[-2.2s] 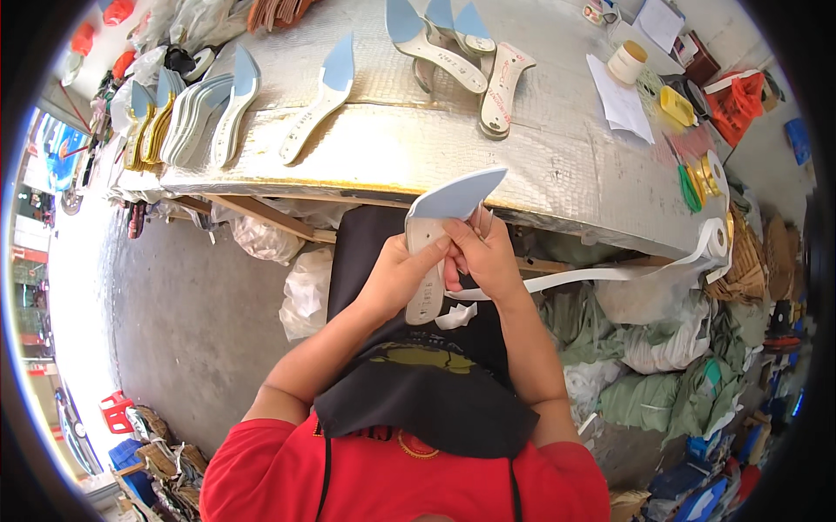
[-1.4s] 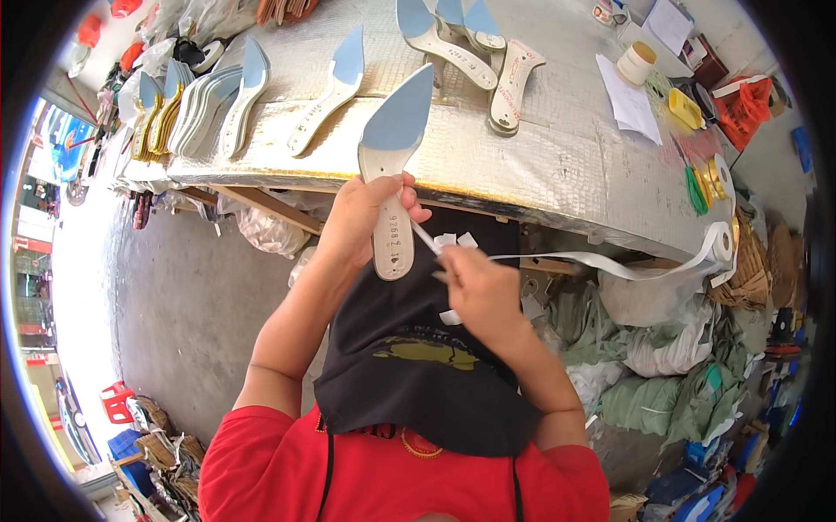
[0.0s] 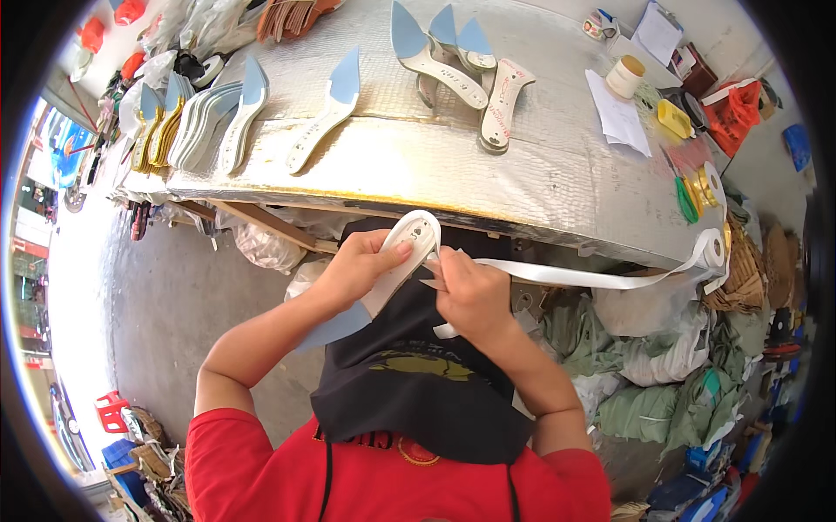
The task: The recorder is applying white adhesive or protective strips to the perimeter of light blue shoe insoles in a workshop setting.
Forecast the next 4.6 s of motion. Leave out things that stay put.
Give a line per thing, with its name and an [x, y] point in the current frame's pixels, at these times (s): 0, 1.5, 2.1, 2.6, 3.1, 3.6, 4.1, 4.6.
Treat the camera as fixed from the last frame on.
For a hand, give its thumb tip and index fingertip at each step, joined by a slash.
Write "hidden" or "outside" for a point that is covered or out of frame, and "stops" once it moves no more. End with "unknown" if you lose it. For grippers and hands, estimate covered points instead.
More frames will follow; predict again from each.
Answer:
white insole with light blue toe: [379, 284] [406, 234] [364, 214] [356, 213] [355, 215] [379, 247] [419, 295] [395, 292]
white tape strip from a roll: [581, 278] [582, 259] [562, 222] [552, 215] [557, 217] [573, 222] stops
small green thread snips: [434, 277] [462, 253] [514, 217] [412, 275] [417, 246] [431, 235] [464, 225] hidden
left hand: [413, 248]/[418, 253] [402, 172]/[419, 188] [341, 155]/[373, 184] [324, 166]/[360, 188] [320, 169]/[358, 190] [375, 215]/[395, 233] [442, 272]/[443, 283] [375, 196]/[408, 218]
right hand: [439, 265]/[442, 254] [441, 254]/[428, 254] [500, 217]/[496, 195] [420, 225]/[398, 231] [420, 207]/[401, 217] [406, 234]/[409, 249] [443, 218]/[431, 235] [409, 287]/[405, 290]

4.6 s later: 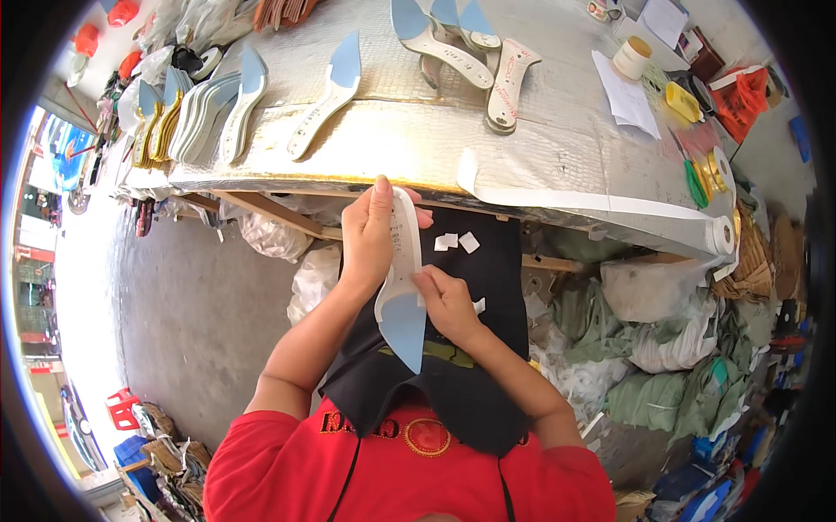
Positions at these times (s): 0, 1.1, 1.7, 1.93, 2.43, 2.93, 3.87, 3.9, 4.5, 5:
white insole with light blue toe: [402, 277] [406, 262] [245, 94] [240, 104] stops
white insole with light blue toe: [438, 50] [438, 50] [438, 50] [438, 50] [424, 35] [404, 96] [402, 106] [410, 104] [432, 137] [441, 253]
white tape strip from a roll: [584, 201] [584, 201] [587, 197] [598, 197] [644, 200] [652, 198] [673, 235] [678, 234] [679, 230] [633, 214]
small green thread snips: hidden hidden hidden [467, 199] [577, 176] hidden hidden hidden hidden hidden
left hand: [379, 179]/[415, 201] [362, 259]/[385, 216] [268, 106]/[247, 98] [397, 87]/[389, 73] [428, 35]/[439, 39] [409, 121]/[405, 115] [405, 99]/[389, 90] [406, 97]/[392, 89] [428, 130]/[443, 126] [446, 203]/[474, 221]
right hand: [416, 272]/[413, 275] [452, 219]/[442, 225] [498, 201]/[501, 190] [471, 199]/[479, 186] [559, 170]/[560, 154] [570, 155]/[573, 138] [502, 176]/[490, 156] [496, 175]/[485, 158] [547, 192]/[533, 195] [505, 215]/[491, 231]

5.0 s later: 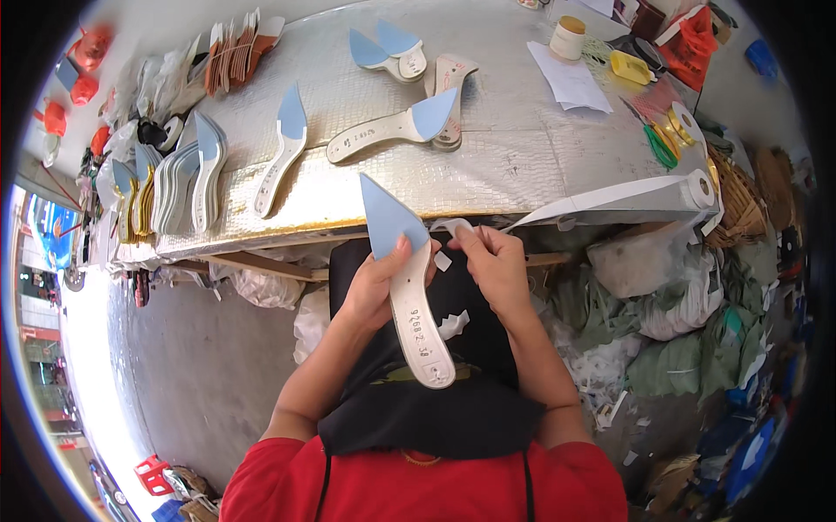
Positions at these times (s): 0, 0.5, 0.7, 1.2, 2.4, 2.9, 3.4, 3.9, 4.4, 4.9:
white insole with light blue toe: [408, 281] [404, 290] [399, 288] [402, 280] [377, 238] [387, 259] [396, 268] [421, 252] [394, 259] [350, 258]
white tape strip from a roll: [585, 201] [568, 229] [563, 228] [554, 236] [537, 247] [542, 269] [535, 274] hidden hidden hidden
left hand: [402, 234]/[435, 243] [397, 241]/[425, 234] [393, 240]/[425, 234] [384, 230]/[413, 228] [379, 237]/[402, 241] [408, 254]/[413, 265] [411, 266]/[425, 276] [415, 265]/[433, 289] [404, 271]/[413, 282] [363, 252]/[368, 251]
right hand: [463, 231]/[455, 249] [444, 264]/[441, 249] [439, 269]/[435, 251] [430, 278]/[424, 269] [424, 288]/[416, 275] [430, 232]/[419, 225] [417, 245]/[416, 249] [418, 233]/[418, 230] [395, 242]/[399, 247] [398, 296]/[404, 287]

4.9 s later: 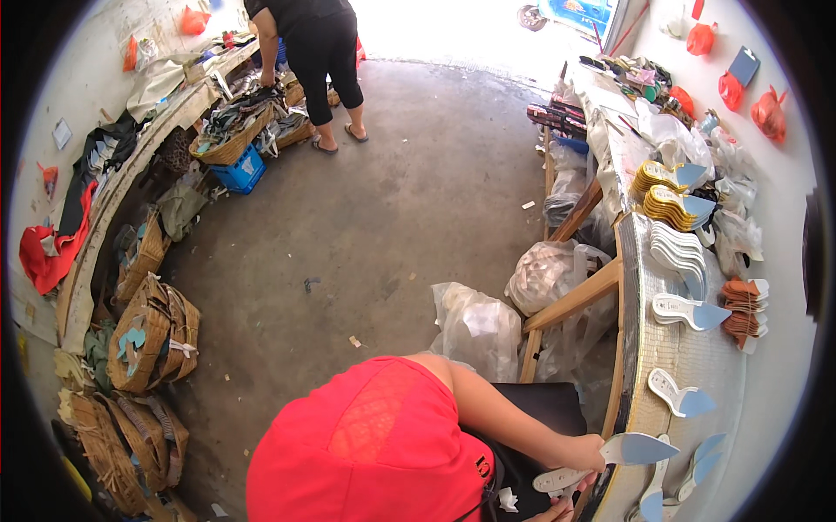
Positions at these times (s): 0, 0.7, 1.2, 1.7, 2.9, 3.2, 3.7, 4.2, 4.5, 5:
white insole with light blue toe: [602, 459] [607, 443] [608, 436] [607, 436] [610, 440] [616, 431] [618, 444] [634, 431] [645, 440] [653, 437]
white tape strip from a roll: hidden [574, 495] [569, 494] [571, 496] [573, 501] [579, 498] outside outside outside outside
small green thread snips: hidden hidden hidden hidden hidden hidden hidden hidden [543, 479] [565, 506]
left hand: [601, 467]/[598, 468] [607, 456]/[603, 458] [609, 450]/[604, 450] [608, 449]/[604, 449] [612, 452]/[605, 455] [620, 445]/[613, 451] [613, 460]/[611, 462] [627, 447]/[625, 451] [639, 453]/[638, 455] [658, 446]/[658, 445]
right hand: [571, 497]/[568, 493] outside outside unknown

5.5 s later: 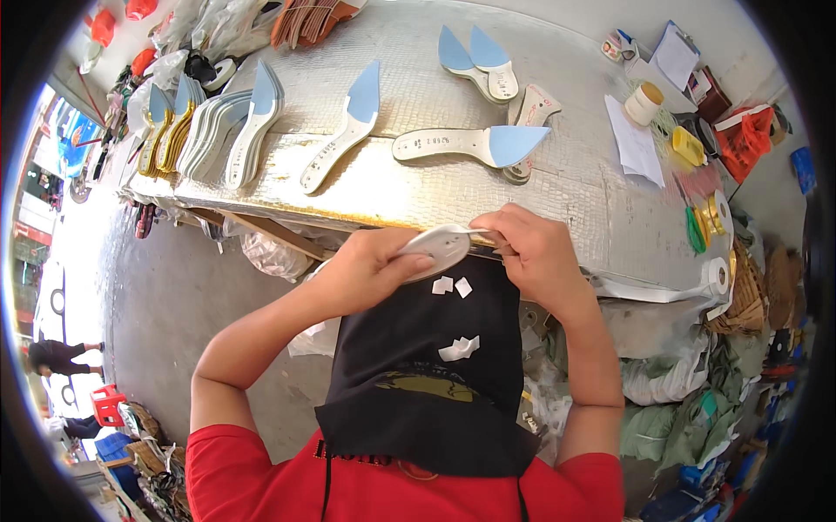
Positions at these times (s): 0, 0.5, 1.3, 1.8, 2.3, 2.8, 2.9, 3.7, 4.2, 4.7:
white insole with light blue toe: [415, 254] [394, 278] [439, 270] [413, 236] [422, 230] [408, 231] [402, 226] [378, 226] [371, 239] [403, 273]
white tape strip from a roll: [611, 287] [584, 278] [594, 277] [592, 275] [592, 274] [599, 275] [599, 272] [569, 256] [626, 309] [626, 309]
small green thread snips: [444, 305] [441, 284] [480, 244] [462, 254] [477, 249] [457, 259] [454, 261] [422, 277] [461, 241] hidden
left hand: [424, 262]/[421, 252] [416, 241]/[423, 244] [446, 217]/[453, 218] [402, 177]/[423, 192] [397, 172]/[418, 188] [393, 185]/[424, 202] [379, 180]/[411, 201] [346, 182]/[375, 199] [340, 190]/[374, 218] [426, 255]/[421, 251]
right hand: [492, 241]/[483, 227] [450, 274]/[453, 255] [453, 239]/[450, 248] [441, 252]/[436, 263] [446, 251]/[436, 263] [447, 236]/[441, 234] [464, 223]/[456, 221] [439, 210]/[418, 221] [455, 195]/[441, 217] [428, 274]/[433, 281]

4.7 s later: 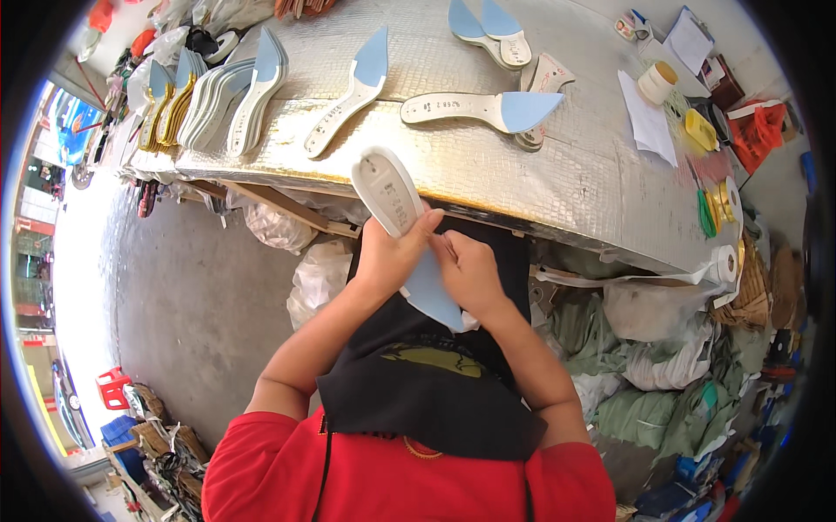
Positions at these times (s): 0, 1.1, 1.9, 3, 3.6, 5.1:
white insole with light blue toe: [410, 241] [439, 259] [253, 90] stops
white insole with light blue toe: [482, 108] [482, 108] [482, 108] [482, 108] [482, 108] [471, 75]
white tape strip from a roll: [620, 281] [620, 281] [620, 281] [620, 276] [528, 270] [638, 298]
small green thread snips: hidden [484, 261] hidden [549, 317] [603, 316] [555, 315]
left hand: [435, 220]/[430, 216] [420, 209]/[445, 214] [249, 95]/[221, 90] [517, 282]/[510, 296] [359, 297]/[358, 311] [456, 92]/[445, 75]
right hand: [436, 241]/[441, 249] [461, 253]/[451, 254] [572, 278]/[560, 279] [554, 279]/[537, 268] [603, 314]/[601, 330] [559, 284]/[556, 275]

